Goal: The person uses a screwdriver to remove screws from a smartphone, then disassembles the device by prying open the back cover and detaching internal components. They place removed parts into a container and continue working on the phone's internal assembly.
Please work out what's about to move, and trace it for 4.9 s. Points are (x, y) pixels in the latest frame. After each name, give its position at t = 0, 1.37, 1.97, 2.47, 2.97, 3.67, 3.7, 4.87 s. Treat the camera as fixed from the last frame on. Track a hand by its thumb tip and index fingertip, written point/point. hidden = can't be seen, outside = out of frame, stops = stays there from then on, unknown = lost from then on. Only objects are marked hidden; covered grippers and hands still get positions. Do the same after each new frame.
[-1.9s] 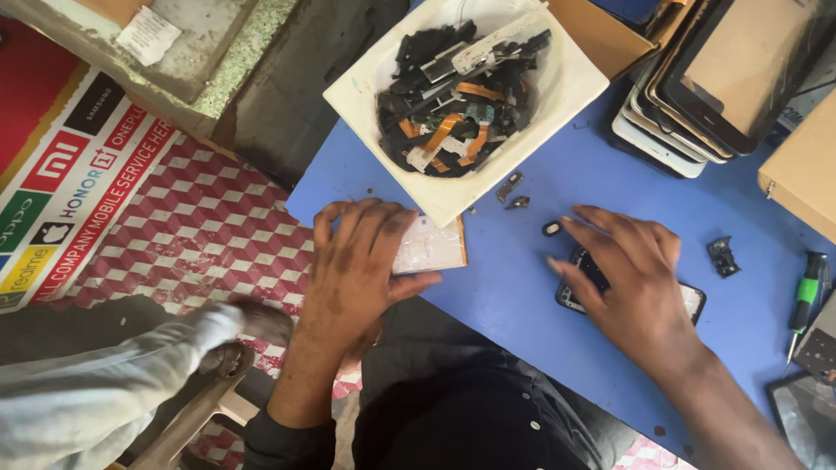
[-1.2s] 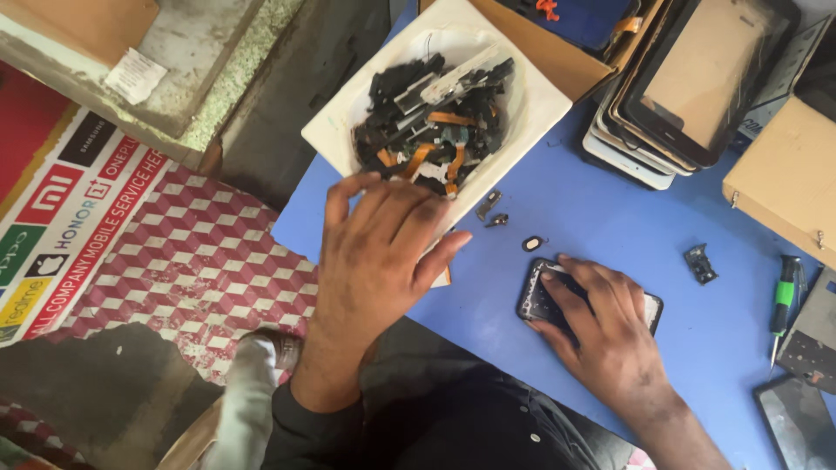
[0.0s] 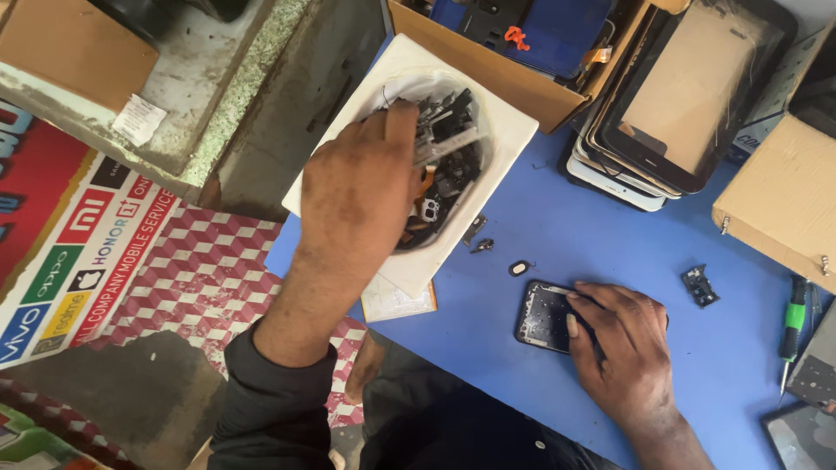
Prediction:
green and black screwdriver: (794, 319) (722, 301) (687, 309) (700, 302) (703, 298) stops
orange flex cable with small board: hidden hidden hidden hidden hidden (384, 160) (386, 162) (401, 113)
left hand: (414, 162)/(402, 131) (378, 193)/(357, 156) (398, 175)/(388, 141) (426, 218)/(399, 134) (413, 198)/(404, 119) (394, 182)/(374, 106) (396, 182)/(376, 106) (399, 216)/(392, 133)
right hand: (569, 319)/(574, 297) (696, 354)/(731, 332) (680, 332)/(687, 308) (677, 327)/(685, 312) (682, 329)/(686, 311) (684, 332)/(688, 317) stops

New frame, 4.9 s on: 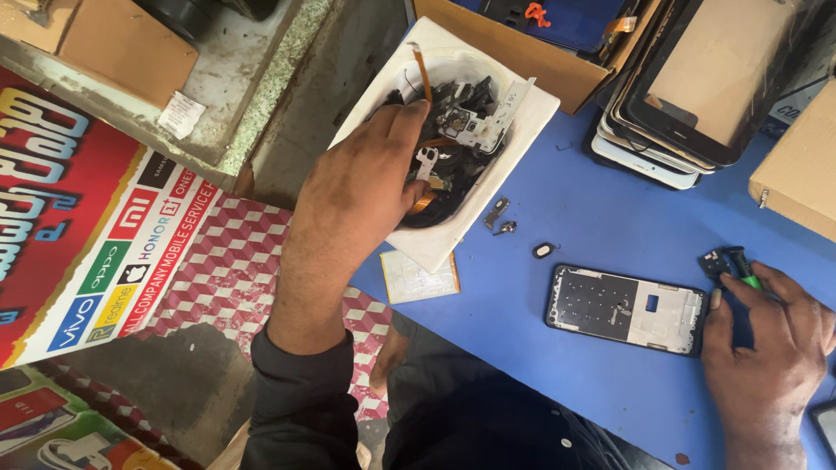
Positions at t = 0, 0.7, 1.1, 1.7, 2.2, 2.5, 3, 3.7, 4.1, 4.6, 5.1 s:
orange flex cable with small board: (425, 85) (422, 80) (411, 64) (410, 60) (406, 58) (409, 58) (403, 56) (461, 119) stops
left hand: (424, 188)/(416, 103) (431, 182)/(435, 158) (432, 160)/(430, 138) (428, 156)/(410, 158) (429, 146)/(419, 144) (427, 150)/(421, 145) (424, 157)/(412, 153) (379, 128)/(353, 67) (456, 144)/(454, 88) (456, 133)/(465, 93) (499, 40)/(494, 28)
right hand: (729, 315)/(732, 302) (727, 311)/(733, 300) (726, 309)/(733, 300) (722, 308)/(731, 297) (721, 307)/(730, 293) (720, 308)/(730, 291) (720, 309)/(729, 294) (724, 308)/(731, 297) (722, 307)/(730, 295) (719, 303)/(730, 286) (720, 307)/(735, 281)

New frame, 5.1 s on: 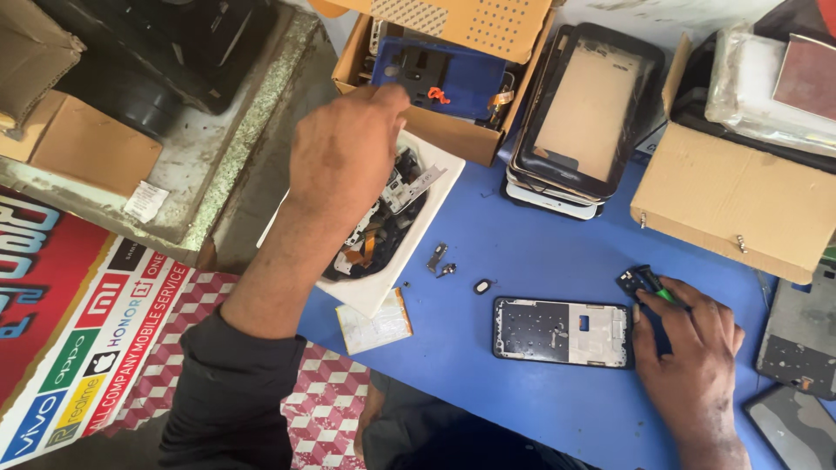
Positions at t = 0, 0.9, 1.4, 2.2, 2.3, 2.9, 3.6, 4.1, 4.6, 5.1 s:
black and silver phone frame: (563, 332) (563, 332) (563, 332) (563, 332) (563, 332) (548, 346) (575, 333) (622, 322) (678, 294) (690, 289)
green and black screwdriver: (664, 295) (671, 296) (671, 296) (673, 301) (676, 305) (623, 341) (643, 326) (697, 332) (749, 316) (637, 368)
blue phone back cover: (439, 78) (442, 77) (438, 80) (414, 68) (402, 83) (456, 398) (514, 383) (515, 386) (514, 381) (522, 384)
black plastic inner cover: (418, 72) (419, 70) (418, 73) (383, 67) (367, 85) (417, 397) (482, 380) (482, 380) (480, 374) (486, 382)
small orange piece: (439, 95) (439, 95) (433, 103) (429, 94) (423, 110) (460, 429) (514, 416) stops
left hand: (400, 118)/(395, 109) (414, 82)/(382, 28) (406, 76)/(375, 32) (379, 57)/(372, 45) (367, 74)/(357, 54) (416, 402)/(410, 354) (493, 425)/(490, 335) (482, 429)/(493, 349) (476, 416)/(475, 355) (483, 404)/(474, 369)
right hand: (639, 319)/(645, 294) (642, 320)/(651, 294) (646, 319)/(650, 295) (674, 320)/(661, 305) (677, 322)/(663, 309) (576, 410)/(603, 334) (588, 384)/(616, 322) (610, 365)/(664, 321) (662, 346)/(719, 317) (602, 368)/(610, 368)

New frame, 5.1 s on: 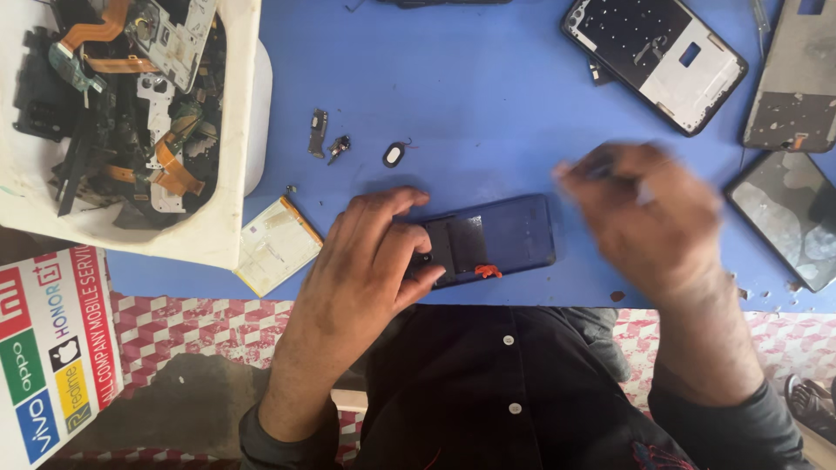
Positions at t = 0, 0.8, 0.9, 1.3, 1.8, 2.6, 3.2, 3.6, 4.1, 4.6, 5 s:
green and black screwdriver: (614, 172) (662, 187) (700, 141) (605, 145) (577, 136) (590, 151) (655, 141) (661, 172) (651, 208) (648, 208) (707, 204)
blue phone back cover: (479, 240) (481, 236) (482, 234) (483, 224) (500, 219) (547, 160) (579, 132) (572, 117) stops
black plastic inner cover: (438, 251) (434, 248) (436, 244) (436, 241) (435, 207) (399, 56) (393, 63) stops
small orange piece: (486, 272) (608, 166) (636, 108) (572, 64) stops
left hand: (441, 275)/(417, 243) (439, 300)/(417, 233) (438, 297)/(416, 230) (431, 293)/(404, 236) (414, 233)/(397, 220) (385, 58)/(372, 32) outside outside outside unknown
right hand: (571, 185)/(581, 183) (601, 188)/(619, 172) (643, 151)/(663, 125) (547, 212)/(567, 148) (540, 193)/(553, 158) (558, 220)/(572, 159) (603, 188)/(619, 140) (618, 195)/(677, 119) (608, 218)/(664, 157) (602, 223)/(660, 156) (631, 241)/(779, 149)

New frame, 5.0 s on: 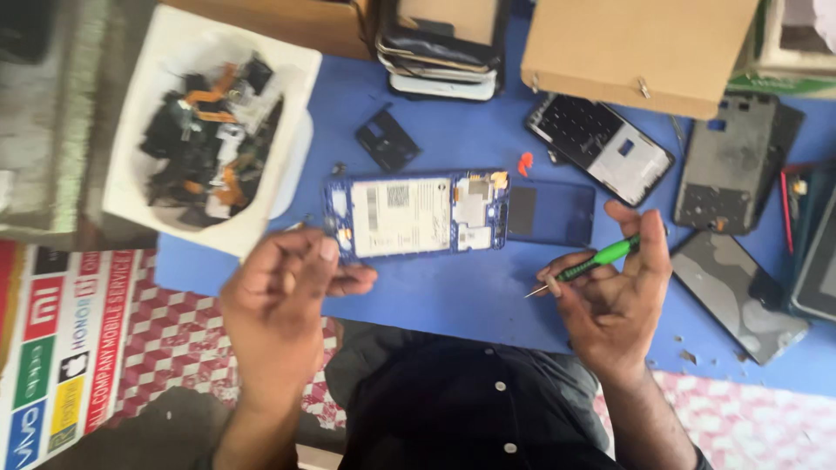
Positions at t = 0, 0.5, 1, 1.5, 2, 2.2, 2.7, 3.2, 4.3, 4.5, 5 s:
green and black screwdriver: (607, 255) (587, 251) (530, 251) (571, 234) (574, 246) (568, 229) (593, 226) (622, 251) (579, 266) (569, 264) (613, 291)
opened blue phone with battery: (415, 214) (454, 281) (463, 284) (434, 269) (436, 259) (444, 255) (475, 248) (461, 244) (454, 247) (462, 260) (474, 277)
left hand: (328, 245)/(333, 234) (390, 291)/(392, 286) (406, 312)/(393, 282) (371, 305)/(357, 290) (372, 295)/(355, 276) (383, 278)/(363, 265) (410, 245)/(394, 246) (399, 240)/(380, 243) (390, 254)/(378, 216) (396, 269)/(393, 233) (379, 280)/(385, 251)
right hand: (555, 284)/(650, 213) (577, 278)/(556, 256) (538, 278)/(507, 254) (533, 263)/(569, 228) (554, 244)/(554, 238) (543, 244)/(547, 234) (561, 250)/(554, 225) (564, 254)/(558, 233) (554, 269)/(556, 262) (548, 284)/(548, 273) (583, 303)/(589, 291)

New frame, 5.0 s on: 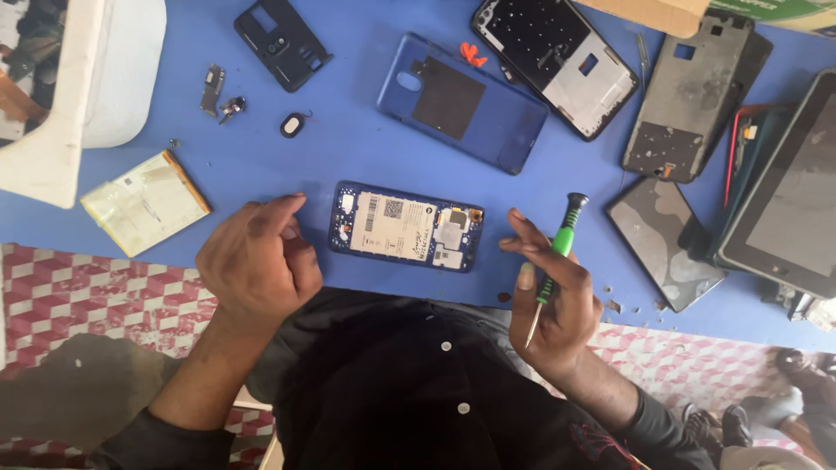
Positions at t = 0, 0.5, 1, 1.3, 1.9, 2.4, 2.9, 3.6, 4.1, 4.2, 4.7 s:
green and black screwdriver: (560, 248) (518, 241) (472, 233) (463, 233) (494, 213) (510, 211) (512, 211) (508, 216) (513, 219) (514, 218) (524, 234)
opened blue phone with battery: (406, 227) (396, 234) (348, 236) (352, 234) (372, 233) (398, 232) stops
left hand: (286, 230)/(291, 194) (280, 236)/(289, 210) (301, 251)/(265, 194) (310, 261)/(271, 193) (333, 250)/(299, 197) (410, 263)/(406, 212) (408, 238)/(426, 215) (408, 250)/(415, 223) (412, 249)/(409, 221) (411, 248)/(412, 216) (405, 243)/(400, 206)
right hand: (526, 261)/(535, 248) (478, 253)/(494, 250) (415, 235)/(440, 237) (425, 230)/(429, 233) (463, 230)/(464, 215) (479, 224)/(481, 212) (486, 228)/(486, 215) (476, 233)/(481, 218) (479, 233)/(485, 220) (479, 232)/(486, 220) (493, 241)/(497, 233)

